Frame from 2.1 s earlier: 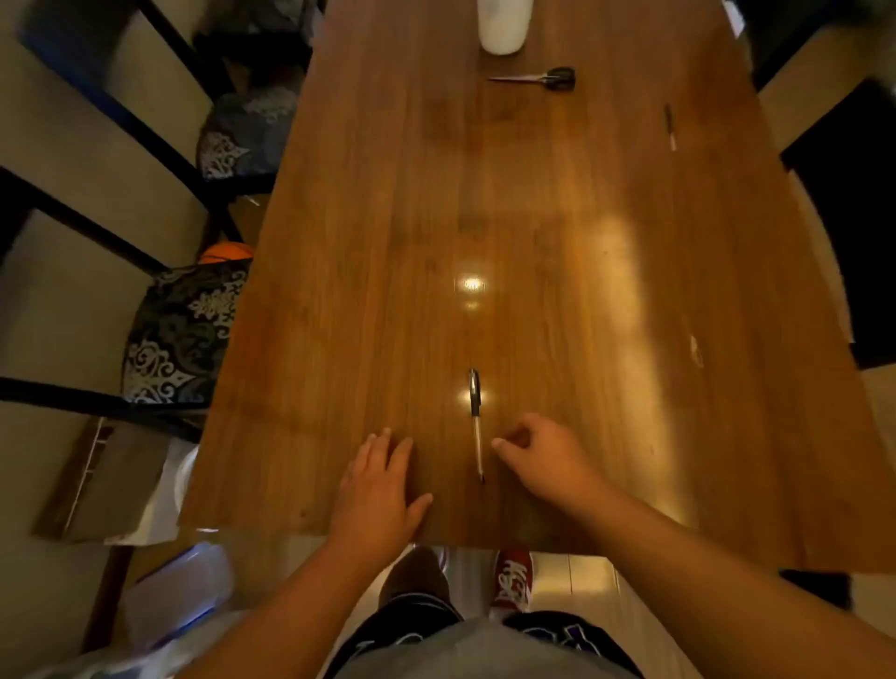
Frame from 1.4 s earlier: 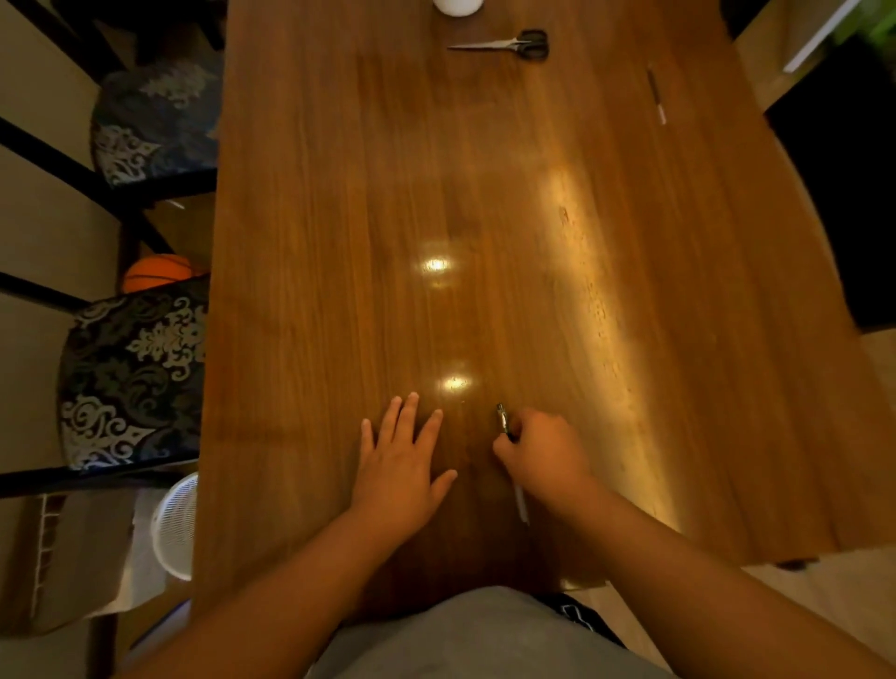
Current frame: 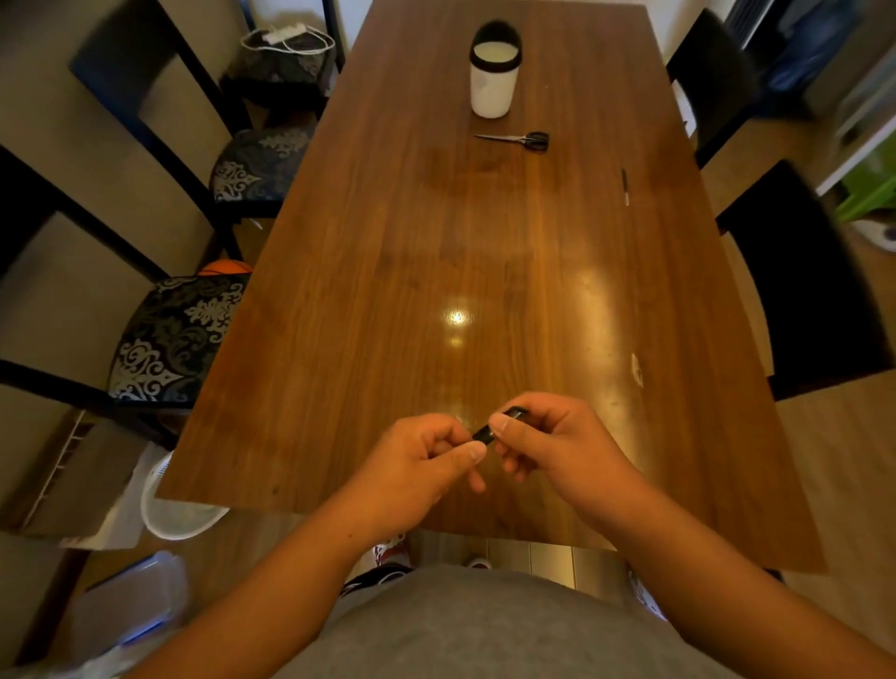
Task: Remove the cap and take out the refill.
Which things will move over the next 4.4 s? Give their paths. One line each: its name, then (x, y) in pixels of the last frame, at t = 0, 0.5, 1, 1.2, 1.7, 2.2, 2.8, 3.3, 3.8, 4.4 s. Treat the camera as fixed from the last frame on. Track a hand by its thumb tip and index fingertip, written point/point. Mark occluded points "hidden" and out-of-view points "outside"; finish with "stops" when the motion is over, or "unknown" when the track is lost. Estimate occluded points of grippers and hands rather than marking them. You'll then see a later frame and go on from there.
clear pen barrel with black grip: (465, 444) (449, 430) (417, 422) (351, 433) (338, 448) (337, 456) (370, 458) (416, 473) (414, 479) (406, 458)
black pen cap: (505, 419) (495, 407) (538, 347) (554, 339) (492, 422) (489, 441) stops
small metal pen tip cone: hidden hidden (451, 402) (396, 393) (376, 395) (372, 407) (407, 421) hidden hidden (440, 439)
left hand: (481, 443)/(482, 459) (470, 433)/(464, 440) (425, 417)/(426, 438) (374, 412)/(378, 431) (356, 419)/(372, 426) (352, 432)/(365, 439) (383, 444)/(397, 445) (427, 480)/(426, 471) (419, 472)/(425, 481) (414, 464)/(412, 455)
right hand: (491, 419)/(485, 431) (482, 405)/(477, 419) (531, 356)/(518, 358) (540, 338)/(540, 351) (485, 423)/(486, 434) (481, 439)/(491, 455) (480, 455)/(482, 464) (443, 451)/(450, 483) (442, 451)/(450, 476) (442, 441)/(440, 441)

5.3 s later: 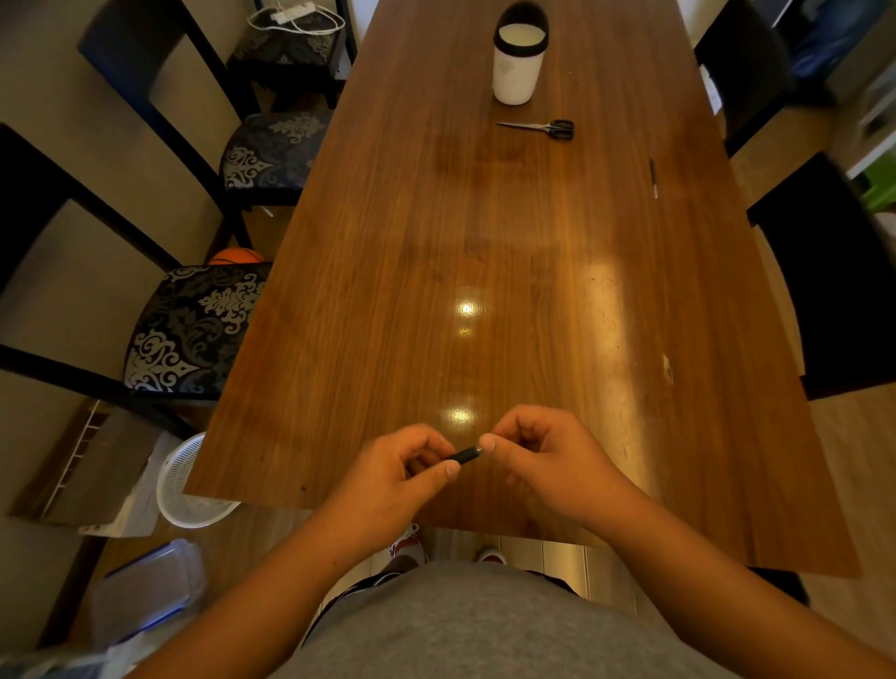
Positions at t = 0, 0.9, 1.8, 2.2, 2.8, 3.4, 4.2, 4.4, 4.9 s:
clear pen barrel with black grip: (448, 463) (443, 450) (398, 425) (376, 427) (400, 433) (410, 461) (367, 455) (362, 451) (367, 444)
small metal pen tip cone: (482, 448) (492, 421) (487, 387) (489, 398) (491, 412) stops
empty clear pen refill: hidden (476, 432) (442, 404) (420, 410) (443, 417) (470, 422) (465, 410) stops
left hand: (456, 466)/(460, 462) (448, 451)/(455, 449) (405, 426)/(412, 426) (385, 430)/(392, 430) (408, 436)/(413, 437) (417, 462)/(422, 462) (374, 458)/(379, 457) (372, 454)/(376, 451) (379, 453)/(381, 442)
right hand: (479, 440)/(488, 448) (488, 433)/(482, 425) (482, 391)/(481, 390) (490, 412)/(494, 410) (465, 439)/(464, 434) (490, 396)/(480, 407) (458, 382)/(469, 393) (458, 383)/(473, 401) (458, 384)/(478, 403)

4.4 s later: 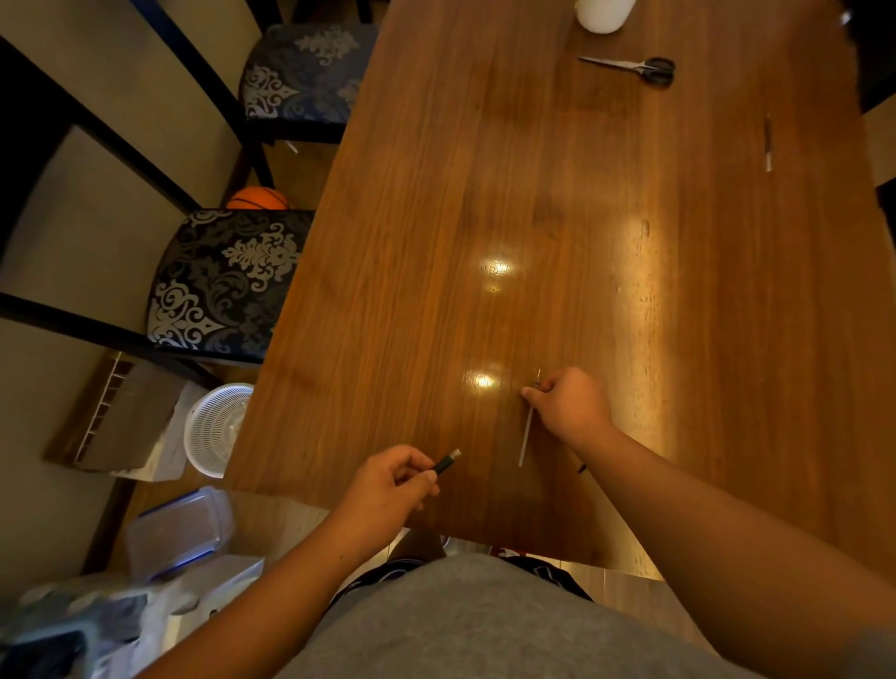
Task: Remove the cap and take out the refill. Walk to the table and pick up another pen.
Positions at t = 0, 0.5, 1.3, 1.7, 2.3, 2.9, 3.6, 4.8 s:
clear pen barrel with black grip: (426, 476) (430, 466) (489, 403) (500, 396) (501, 398) (514, 427) hidden hidden
left hand: (432, 473)/(437, 472) (438, 471)/(443, 460) (479, 409)/(486, 408) (492, 405)/(486, 410) (501, 410)/(477, 413) outside outside outside
right hand: (523, 388)/(539, 411) (523, 389)/(546, 414) (623, 501)/(659, 456) (623, 498)/(659, 454) (625, 502)/(660, 458) outside outside outside

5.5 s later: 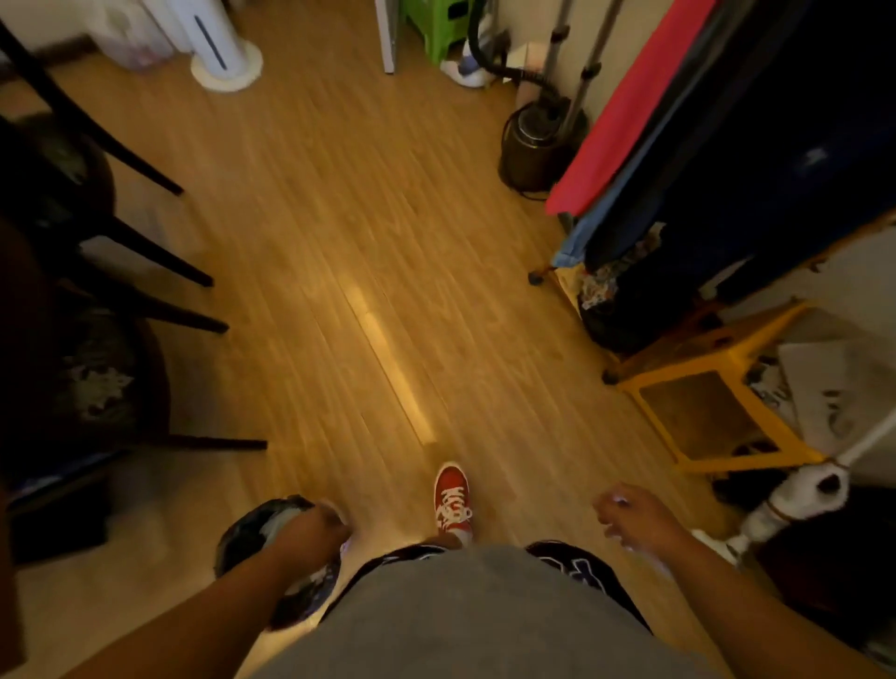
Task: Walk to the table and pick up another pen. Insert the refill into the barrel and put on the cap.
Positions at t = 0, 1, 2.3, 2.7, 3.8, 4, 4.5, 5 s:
left hand: (343, 527)/(345, 537) (348, 314)/(346, 326) (147, 148)/(145, 145) (10, 103)/(19, 107) outside outside outside outside
right hand: (596, 506)/(602, 519) (479, 192)/(481, 192) (208, 25)/(212, 19) (6, 8)/(6, 12) outside outside outside outside

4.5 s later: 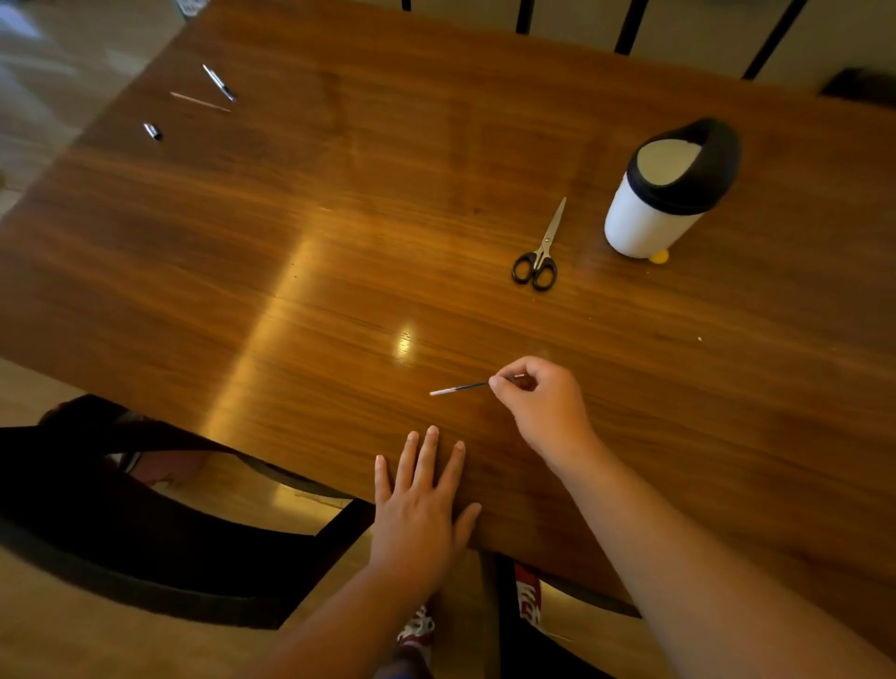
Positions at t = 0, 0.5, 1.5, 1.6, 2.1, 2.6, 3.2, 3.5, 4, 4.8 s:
black ink pen refill: (479, 384) (614, 485) outside outside outside outside outside outside outside outside
left hand: (478, 500)/(457, 443) (464, 546)/(450, 485) outside outside outside outside outside outside outside outside
right hand: (492, 373)/(491, 380) (599, 455)/(587, 455) outside outside outside outside outside outside outside outside

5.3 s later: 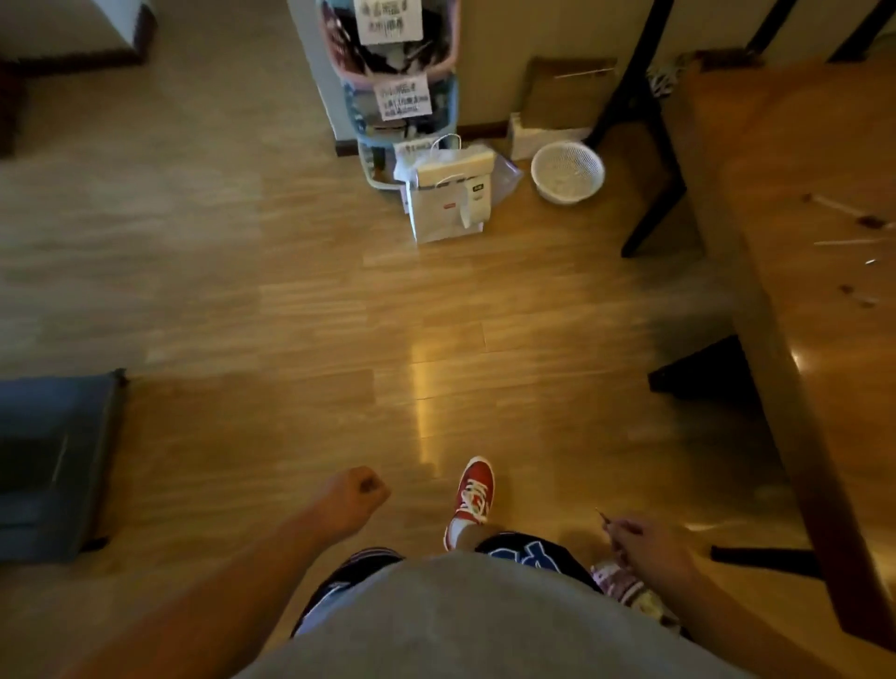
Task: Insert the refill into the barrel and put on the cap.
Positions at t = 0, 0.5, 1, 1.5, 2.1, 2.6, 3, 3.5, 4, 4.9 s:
clear pen barrel with black grip: (847, 210) (847, 210) (847, 210) (847, 210) (857, 212) (841, 213) (854, 185) outside outside outside
black ink pen refill: (609, 524) (590, 310) (678, 311) (839, 257) outside outside outside outside outside outside
left hand: (385, 488)/(379, 502) (386, 352)/(378, 362) (529, 188)/(519, 187) (736, 174)/(736, 176) (860, 202)/(858, 194) (849, 199)/(840, 199) (864, 175)/(866, 182) outside outside outside
right hand: (613, 533)/(610, 551) (590, 314)/(583, 316) (681, 319)/(667, 315) (835, 263)/(824, 255) outside outside outside outside outside outside

